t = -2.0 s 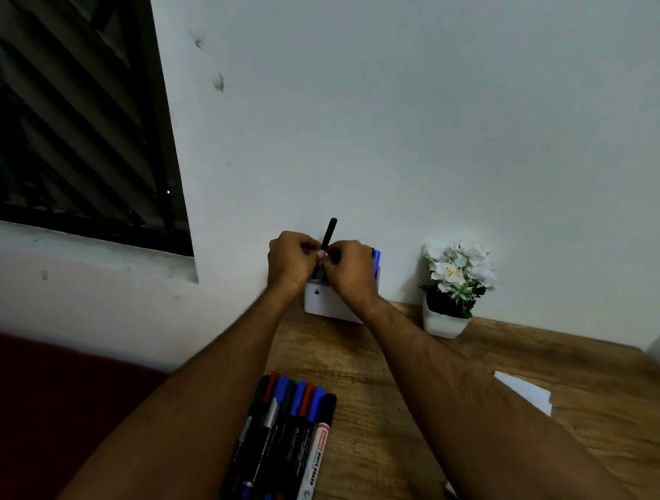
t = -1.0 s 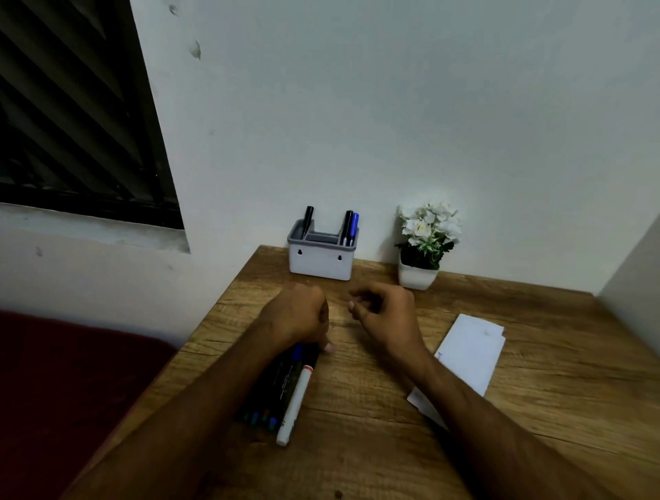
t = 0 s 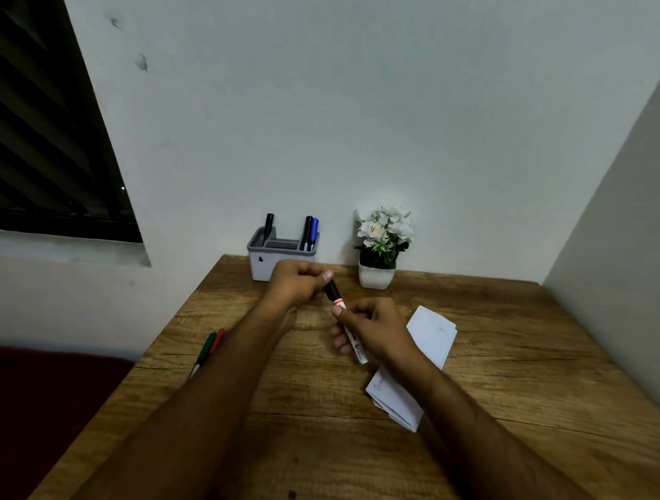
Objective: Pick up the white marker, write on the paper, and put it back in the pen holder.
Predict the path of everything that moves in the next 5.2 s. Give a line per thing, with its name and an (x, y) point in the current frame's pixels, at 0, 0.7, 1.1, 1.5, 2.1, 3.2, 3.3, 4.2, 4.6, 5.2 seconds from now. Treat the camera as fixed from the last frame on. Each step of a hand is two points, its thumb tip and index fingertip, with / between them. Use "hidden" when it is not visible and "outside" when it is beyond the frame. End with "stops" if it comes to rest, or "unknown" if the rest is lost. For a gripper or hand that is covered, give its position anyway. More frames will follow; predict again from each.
white marker: (346, 323) (382, 309) (403, 335) (415, 330) (446, 328) (432, 326) (431, 327) (435, 324) (437, 320) (441, 320)
black marker cap: (331, 290) (371, 291) (366, 299) (361, 307) (352, 321) stops
left hand: (330, 276)/(331, 276) (365, 280)/(380, 283) (375, 293)/(367, 292) (375, 315)/(358, 310) (386, 377)/(395, 339) stops
right hand: (335, 307)/(333, 322) (383, 300)/(376, 316) (394, 311)/(389, 323) (415, 308)/(403, 296) (418, 336)/(416, 334) (409, 340)/(404, 340) (408, 340)/(403, 341) (411, 339)/(407, 340) (414, 335)/(409, 336) (416, 335)/(413, 339)

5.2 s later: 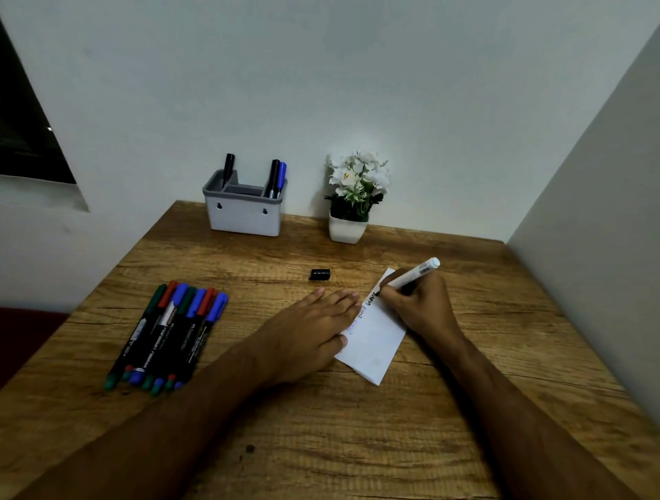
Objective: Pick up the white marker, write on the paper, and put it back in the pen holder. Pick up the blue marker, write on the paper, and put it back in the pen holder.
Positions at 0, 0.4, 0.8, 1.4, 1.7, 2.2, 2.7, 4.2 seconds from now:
white marker: (410, 275) (424, 269) (415, 253) (410, 258) (399, 264) (392, 261) (364, 235) (218, 181)
black marker cap: (320, 274) (320, 274) (322, 269) (326, 263) (338, 251) (352, 256) (322, 217) (220, 163)
left hand: (350, 331)/(365, 295) (349, 330)/(364, 293) (337, 286)/(348, 276) (330, 270)/(336, 265) (343, 243)/(335, 249) (355, 247)/(346, 251) (338, 228)/(321, 214) (207, 169)/(203, 164)
right hand: (385, 289)/(382, 293) (394, 273)/(389, 279) (387, 260)/(386, 260) (385, 258)/(385, 255) (379, 255)/(375, 254) (370, 252)/(382, 264) (343, 224)/(347, 231) (235, 177)/(231, 169)

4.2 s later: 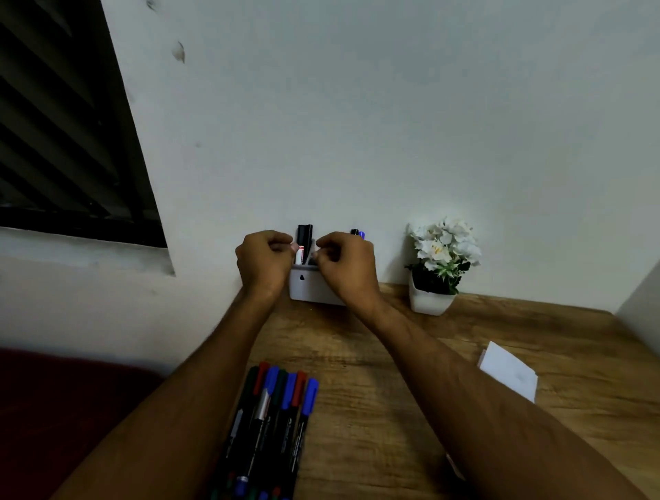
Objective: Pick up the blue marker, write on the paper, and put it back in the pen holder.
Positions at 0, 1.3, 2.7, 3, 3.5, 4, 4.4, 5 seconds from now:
blue marker: (300, 433) (400, 389) (580, 353) (560, 372) (537, 365) (533, 364) (535, 362) (537, 359)
blue marker cap: (309, 397) (382, 332) (402, 346) stops
left hand: (295, 245)/(291, 240) (395, 333)/(390, 321) (480, 401)/(481, 373) (473, 397)/(475, 363) (467, 398)/(474, 365) stops
right hand: (323, 252)/(318, 245) (398, 351)/(394, 365) (535, 346)/(526, 343) (512, 367)/(504, 358) (490, 371)/(488, 370) (489, 370)/(486, 371) (492, 368)/(488, 370) (494, 363)/(491, 366)

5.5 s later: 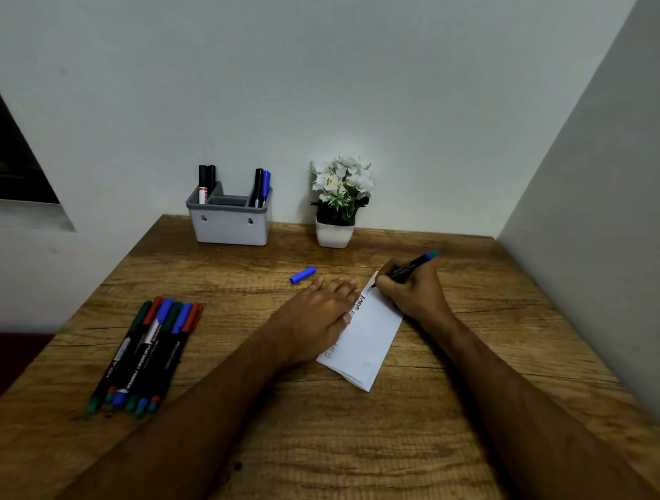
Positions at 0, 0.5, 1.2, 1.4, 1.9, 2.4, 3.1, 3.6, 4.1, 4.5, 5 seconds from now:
blue marker: (406, 268) (405, 268) (423, 260) (425, 258) (436, 252) (417, 240) (390, 260) (373, 273) (365, 263) (291, 240) (258, 165)
blue marker cap: (302, 274) (302, 274) (302, 274) (302, 274) (302, 274) (311, 271) (314, 268) (328, 267) (325, 256) (279, 210) (263, 136)
left hand: (351, 311)/(362, 283) (350, 311)/(361, 283) (350, 309)/(363, 283) (351, 309)/(363, 284) (349, 303)/(360, 280) (307, 273)/(301, 278) (309, 261)/(312, 257) (319, 268)/(324, 263) (319, 262)/(321, 254) (272, 214)/(269, 192) (251, 156)/(250, 146)
right hand: (381, 279)/(378, 283) (379, 280)/(377, 282) (398, 262)/(392, 268) (400, 262)/(394, 269) (408, 253)/(404, 262) (386, 243)/(382, 252) (360, 258)/(358, 256) (346, 268)/(344, 262) (331, 253)/(342, 261) (290, 243)/(288, 225) (262, 163)/(257, 158)

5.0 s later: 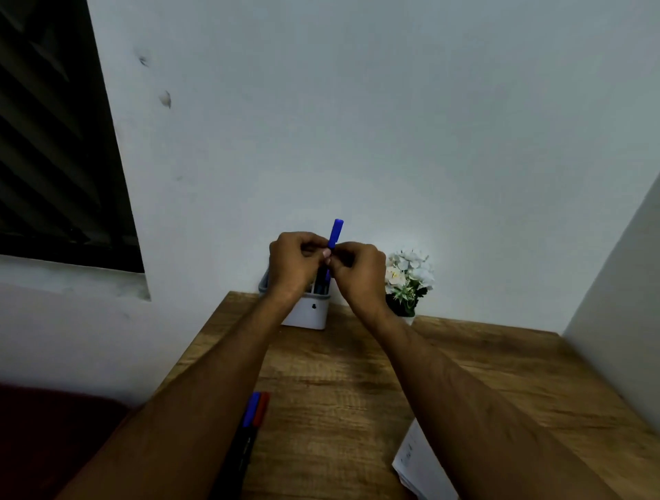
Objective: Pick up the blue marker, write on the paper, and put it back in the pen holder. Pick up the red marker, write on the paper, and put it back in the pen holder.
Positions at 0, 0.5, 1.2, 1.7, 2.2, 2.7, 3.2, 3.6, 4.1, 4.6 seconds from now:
blue marker: (329, 258) (323, 282) stops
blue marker cap: (335, 233) (326, 267) stops
red marker: (249, 446) (249, 446) (249, 446) (252, 449) (334, 394) (380, 377) (432, 391) (487, 381) (509, 347) (490, 364)
red marker cap: (261, 409) (261, 409) (261, 409) (265, 409) (328, 351) (361, 342) (362, 364) (358, 370) (353, 378) (353, 378)
left hand: (326, 252)/(326, 243) (317, 271)/(315, 264) (296, 386)/(285, 366) (280, 390)/(290, 379) (323, 334)/(336, 318) (353, 332)/(363, 328) (372, 369)/(357, 363) (401, 373)/(407, 361) (415, 420)/(428, 393) (414, 414)/(430, 385)
right hand: (333, 257)/(329, 252) (332, 278)/(331, 285) (325, 348)/(320, 341) (332, 368)/(326, 361) (332, 365)/(328, 381) (369, 349)/(365, 378) (417, 356)/(412, 372) (485, 359)/(468, 342) (485, 356)/(482, 354) (459, 370)/(454, 368)

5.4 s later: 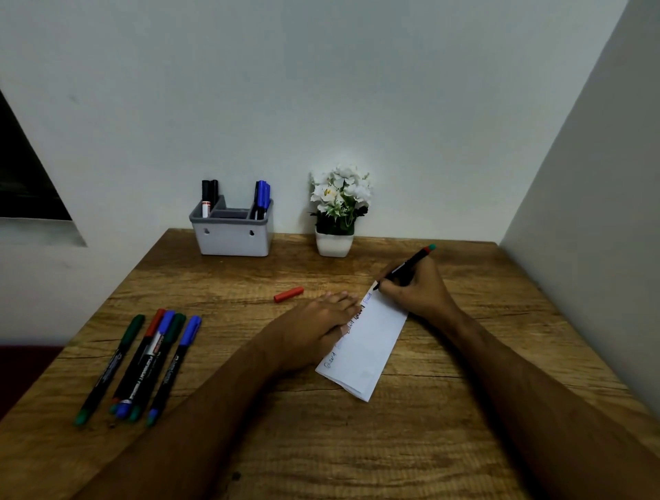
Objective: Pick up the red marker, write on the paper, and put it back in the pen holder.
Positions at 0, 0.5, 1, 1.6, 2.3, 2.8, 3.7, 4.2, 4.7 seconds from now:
red marker: (405, 267) (405, 269) (406, 265) (410, 263) (419, 260) (415, 258) (377, 293) (362, 296) (352, 282)
red marker cap: (288, 295) (288, 295) (288, 295) (288, 295) (288, 295) (296, 291) (311, 283) (322, 283) (312, 277)
left hand: (347, 321)/(363, 296) (347, 321)/(362, 298) (347, 323)/(362, 300) (347, 322)/(362, 299) (347, 321)/(362, 299) (335, 302)/(344, 288) (307, 269)/(308, 265) (316, 282)/(316, 277) (306, 285)/(307, 272)
right hand: (384, 282)/(379, 281) (383, 284)/(380, 287) (385, 279)/(381, 283) (388, 278)/(385, 281) (394, 270)/(395, 277) (387, 266)/(381, 268) (350, 283)/(340, 276) (337, 289)/(339, 283) (317, 276)/(324, 280)

